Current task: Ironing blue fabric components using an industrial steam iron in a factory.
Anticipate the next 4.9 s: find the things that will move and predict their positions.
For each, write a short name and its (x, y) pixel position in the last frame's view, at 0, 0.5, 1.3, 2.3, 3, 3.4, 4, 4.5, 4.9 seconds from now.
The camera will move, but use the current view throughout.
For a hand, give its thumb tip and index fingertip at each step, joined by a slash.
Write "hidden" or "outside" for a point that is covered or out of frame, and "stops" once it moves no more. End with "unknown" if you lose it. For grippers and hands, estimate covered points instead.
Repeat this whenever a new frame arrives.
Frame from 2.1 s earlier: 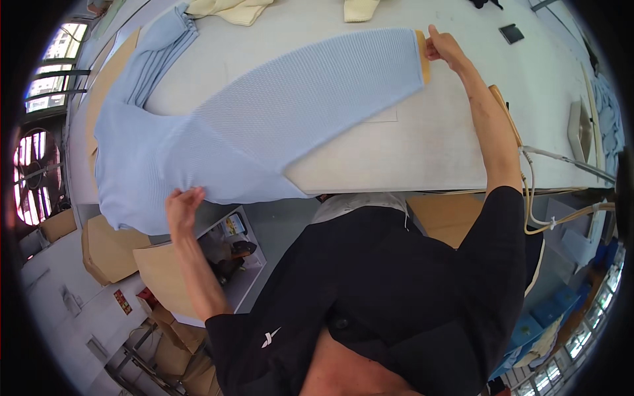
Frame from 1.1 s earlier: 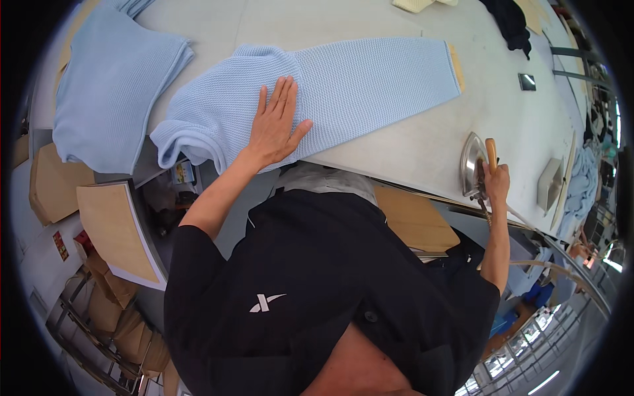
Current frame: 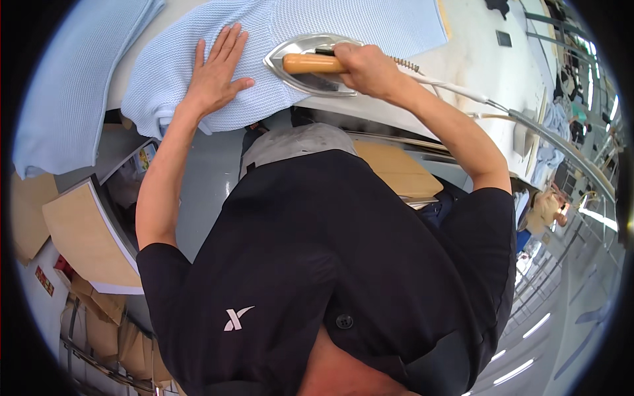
steam iron with wooden handle: (315, 65) (358, 33) (429, 51) (475, 87) (466, 92) (468, 55) (448, 43) (466, 96) (462, 86)
left hand: (251, 75)/(246, 34) (239, 66)/(235, 41) (436, 23)/(420, 19) (413, 15)/(418, 0) (428, 47)/(435, 33) (416, 11)/outside outside (430, 51)/(439, 39) (425, 36)/(428, 39)
right hand: (339, 68)/(341, 57) (360, 35)/(368, 41) (420, 58)/(425, 62) (470, 82)/(480, 85) (469, 96)/(474, 103) (470, 59)/(473, 65) (448, 44)/(451, 46) (468, 101)/(472, 108) (469, 94)/(470, 99)

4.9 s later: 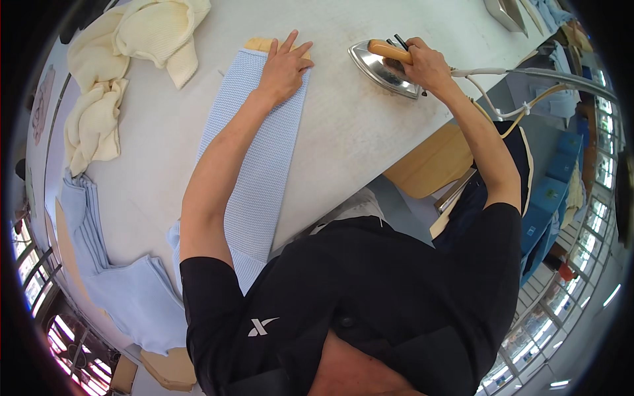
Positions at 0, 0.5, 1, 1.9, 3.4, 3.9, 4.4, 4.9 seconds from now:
steam iron with wooden handle: (386, 67) (378, 61) (295, 52) (364, 67) (204, 241) (233, 267) (239, 267) (240, 279)
left hand: (302, 67)/(310, 62) (292, 95)/(286, 72) (246, 69)/(234, 56) (300, 65)/(299, 44) (237, 247)/(210, 239) (235, 246)/(211, 235) (227, 253)/(210, 233) (221, 242)/(211, 231)
right hand: (406, 56)/(414, 57) (396, 52)/(406, 56) (307, 36)/(321, 34) (377, 57)/(396, 60) (206, 186)/(212, 164) (240, 210)/(245, 193) (246, 209)/(250, 199) (248, 220)/(249, 213)

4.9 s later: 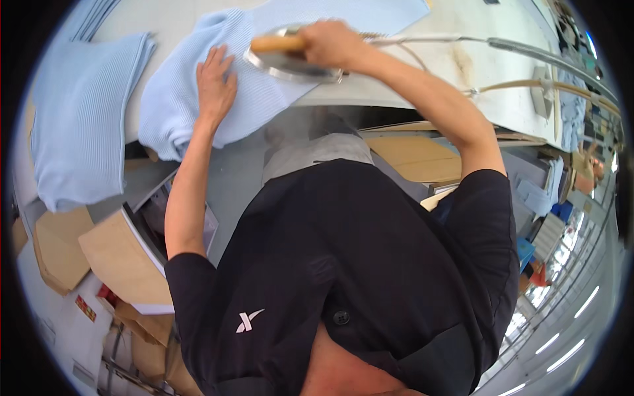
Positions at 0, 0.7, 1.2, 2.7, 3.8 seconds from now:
steam iron with wooden handle: (292, 55) outside (427, 1) outside (482, 48)
left hand: (232, 74)/(233, 58) (175, 108)/(175, 99) (323, 2)/outside outside (233, 142)/(218, 105)
right hand: (303, 52)/(305, 50) outside (412, 5)/(420, 6) outside/(415, 1) (422, 20)/outside

